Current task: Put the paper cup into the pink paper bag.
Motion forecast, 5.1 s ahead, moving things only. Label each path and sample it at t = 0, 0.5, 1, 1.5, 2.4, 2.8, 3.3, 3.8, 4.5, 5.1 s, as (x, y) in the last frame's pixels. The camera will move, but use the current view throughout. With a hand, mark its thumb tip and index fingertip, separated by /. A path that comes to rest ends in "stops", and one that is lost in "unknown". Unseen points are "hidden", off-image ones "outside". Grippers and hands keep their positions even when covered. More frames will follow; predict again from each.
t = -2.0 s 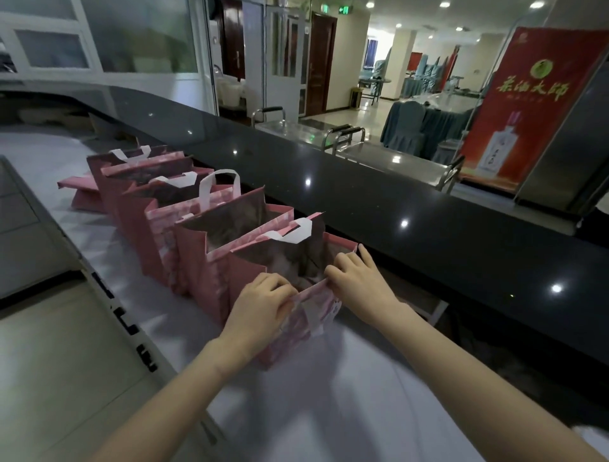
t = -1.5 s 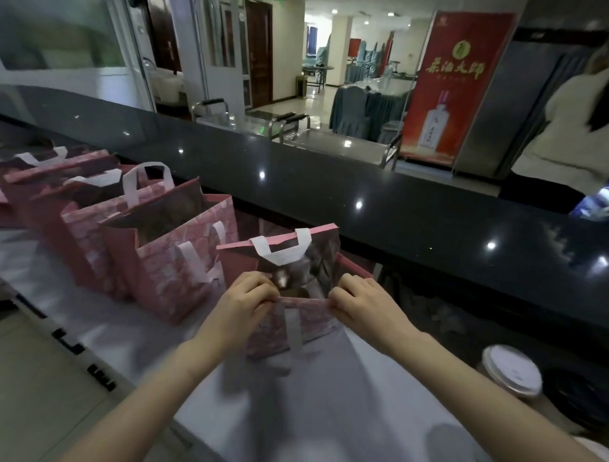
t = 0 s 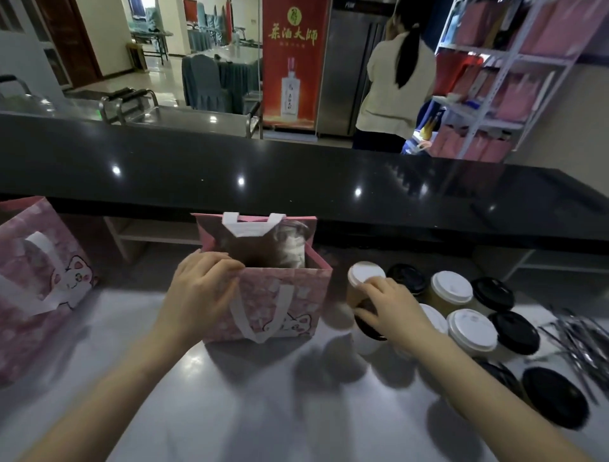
pink paper bag with white handles: (265, 284) (269, 287) (264, 283) (257, 295) (258, 301) (253, 298) (255, 297) (257, 294) (261, 289) (269, 288)
white paper cup with black lid: (367, 331) (373, 331) (371, 231) (262, 276) (223, 307) (220, 310) (236, 318) (233, 317) (247, 301) (247, 301)
left hand: (234, 280)/(239, 271) (247, 281)/(251, 267) (230, 260)/(237, 230) (224, 304)/(240, 244) (212, 345)/(229, 246) (214, 332)/(219, 238) (217, 335)/(221, 238) (224, 332)/(228, 239) (262, 304)/(266, 232) (265, 329)/(268, 244)
right hand: (355, 310)/(357, 285) (371, 347)/(358, 302) (371, 265)/(364, 198) (260, 297)/(242, 246) (232, 324)/(212, 273) (225, 326)/(207, 284) (248, 335)/(221, 296) (238, 333)/(217, 293) (370, 301)/(370, 275) (354, 299)/(353, 270)

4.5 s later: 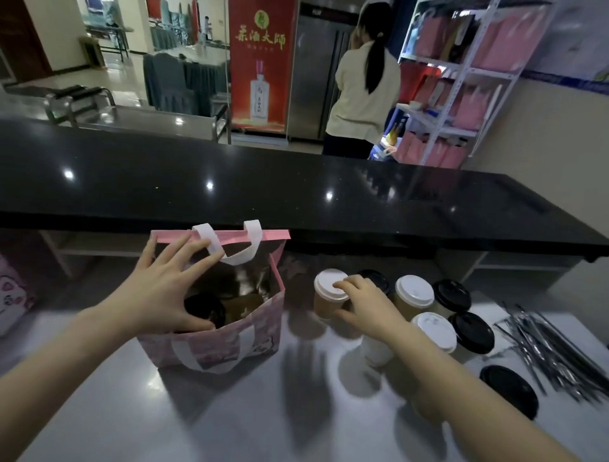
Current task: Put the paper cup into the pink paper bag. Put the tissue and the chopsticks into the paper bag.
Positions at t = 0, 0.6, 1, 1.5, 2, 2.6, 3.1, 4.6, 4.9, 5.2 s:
pink paper bag with white handles: (217, 305) (225, 310) (232, 308) (231, 313) (243, 309) (243, 310) (255, 306) (292, 307) (279, 303) (251, 311)
brown paper cup with white lid: (330, 291) (326, 300) (328, 272) (238, 285) (242, 302) (250, 323) (249, 314) hidden hidden hidden
left hand: (219, 321)/(222, 244) (221, 349)/(223, 257) (219, 344)/(215, 254) (215, 346)/(205, 256) (217, 360)/(208, 263) (205, 353)/(215, 259) (206, 349)/(216, 258) (264, 307)/(266, 266) (272, 305)/(268, 276) (373, 318)/(370, 314)
right hand: (334, 310)/(335, 283) (320, 308)/(319, 278) (332, 296)/(324, 243) (231, 306)/(210, 252) (237, 317)/(228, 280) (248, 341)/(223, 295) (247, 322)/(231, 281) (333, 301)/(328, 301) (338, 304)/(333, 285) (431, 344)/(431, 332)

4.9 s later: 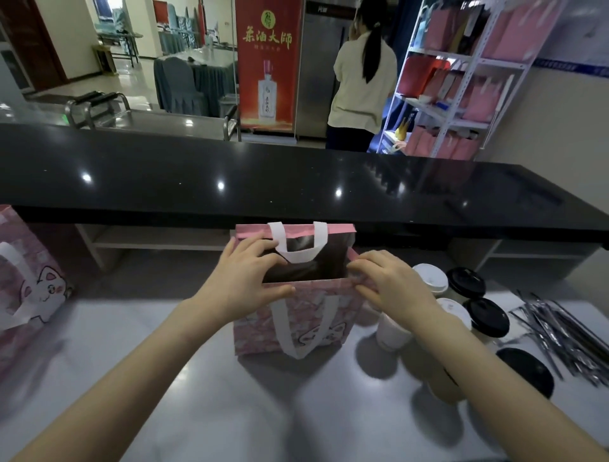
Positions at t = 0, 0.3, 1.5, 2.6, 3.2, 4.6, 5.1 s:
white tissue: hidden hidden (506, 296) (578, 288) (410, 270) hidden hidden
left hand: (296, 287)/(290, 261) (392, 296)/(389, 292) (500, 310)/(505, 304) (573, 279)/(570, 268) (398, 257)/(406, 249) (502, 271)/(499, 269) (579, 323)/(581, 319)
right hand: (357, 287)/(352, 269) (448, 323)/(447, 311) (521, 297)/(522, 293) (581, 284)/(573, 269) (416, 259)/(412, 249) (521, 289)/(517, 286) (602, 347)/(603, 337)

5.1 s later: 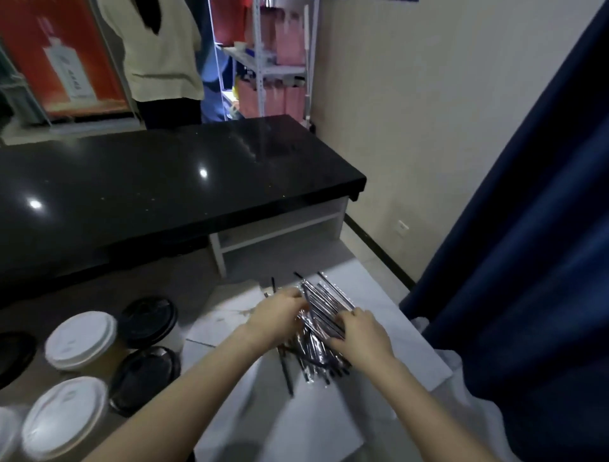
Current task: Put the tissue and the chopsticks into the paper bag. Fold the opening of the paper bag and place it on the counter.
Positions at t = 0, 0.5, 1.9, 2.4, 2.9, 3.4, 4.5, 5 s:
pink paper bag with white handles: (2, 367) (2, 367) (2, 367) outside outside outside outside outside
wrapped dark chopsticks: hidden (321, 327) outside hidden hidden hidden hidden hidden
left hand: (301, 316)/(309, 307) (308, 314)/(311, 311) outside outside outside outside outside outside
right hand: (327, 337)/(336, 317) (331, 334)/(331, 335) outside outside outside outside outside outside

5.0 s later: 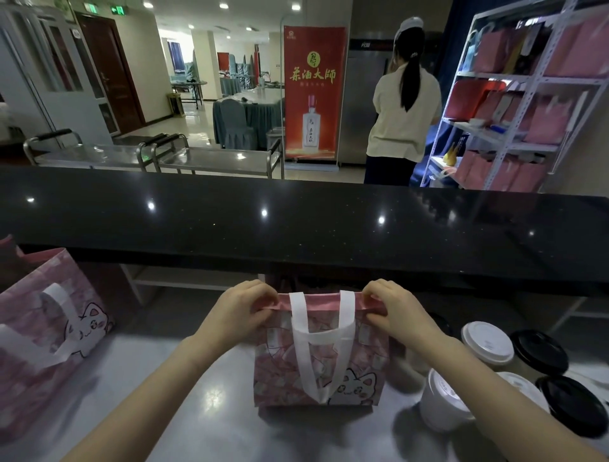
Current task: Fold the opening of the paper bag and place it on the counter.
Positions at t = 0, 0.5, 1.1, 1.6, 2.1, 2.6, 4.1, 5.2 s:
pink paper bag with white handles: (321, 348) (322, 352) (323, 359) (323, 362) (321, 360) (322, 359) (310, 434) (356, 214)
left hand: (272, 309)/(276, 301) (269, 308)/(265, 299) (313, 318)/(314, 302) (312, 316)/(308, 312) (318, 314)/(315, 307) (268, 321)/(268, 322) outside (318, 274)/(316, 230)
right hand: (367, 317)/(363, 303) (379, 315)/(381, 305) (340, 313)/(336, 300) (339, 316)/(335, 312) (327, 318)/(325, 299) (382, 314)/(375, 314) outside (391, 297)/(406, 228)

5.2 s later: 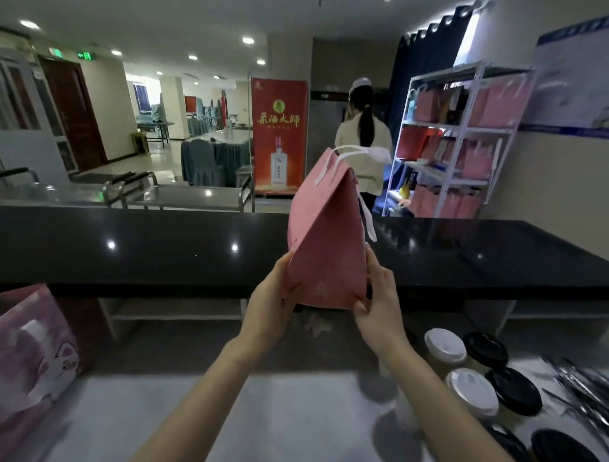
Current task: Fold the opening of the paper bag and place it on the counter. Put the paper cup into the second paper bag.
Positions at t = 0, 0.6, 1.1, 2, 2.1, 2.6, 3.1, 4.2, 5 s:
pink paper bag with white handles: (327, 236) (333, 222) (329, 213) stops
pink paper bag with white handles: (30, 357) (30, 357) (30, 357) (30, 357) (30, 357) (29, 376) (157, 374) (302, 354) (309, 355)
white paper cup with white lid: (406, 410) hidden hidden hidden hidden hidden hidden (417, 395) (431, 367)
left hand: (300, 286)/(296, 249) (312, 256)/(311, 226) (299, 257)/(299, 237) outside outside outside (53, 379)/(48, 347) (266, 320)/(265, 295) (286, 359)/(295, 309)
right hand: (360, 303)/(367, 244) (355, 265)/(358, 226) (357, 251)/(366, 223) (4, 379)/outside outside outside (108, 396)/(122, 381) (414, 395)/(414, 366) (430, 390)/(419, 338)

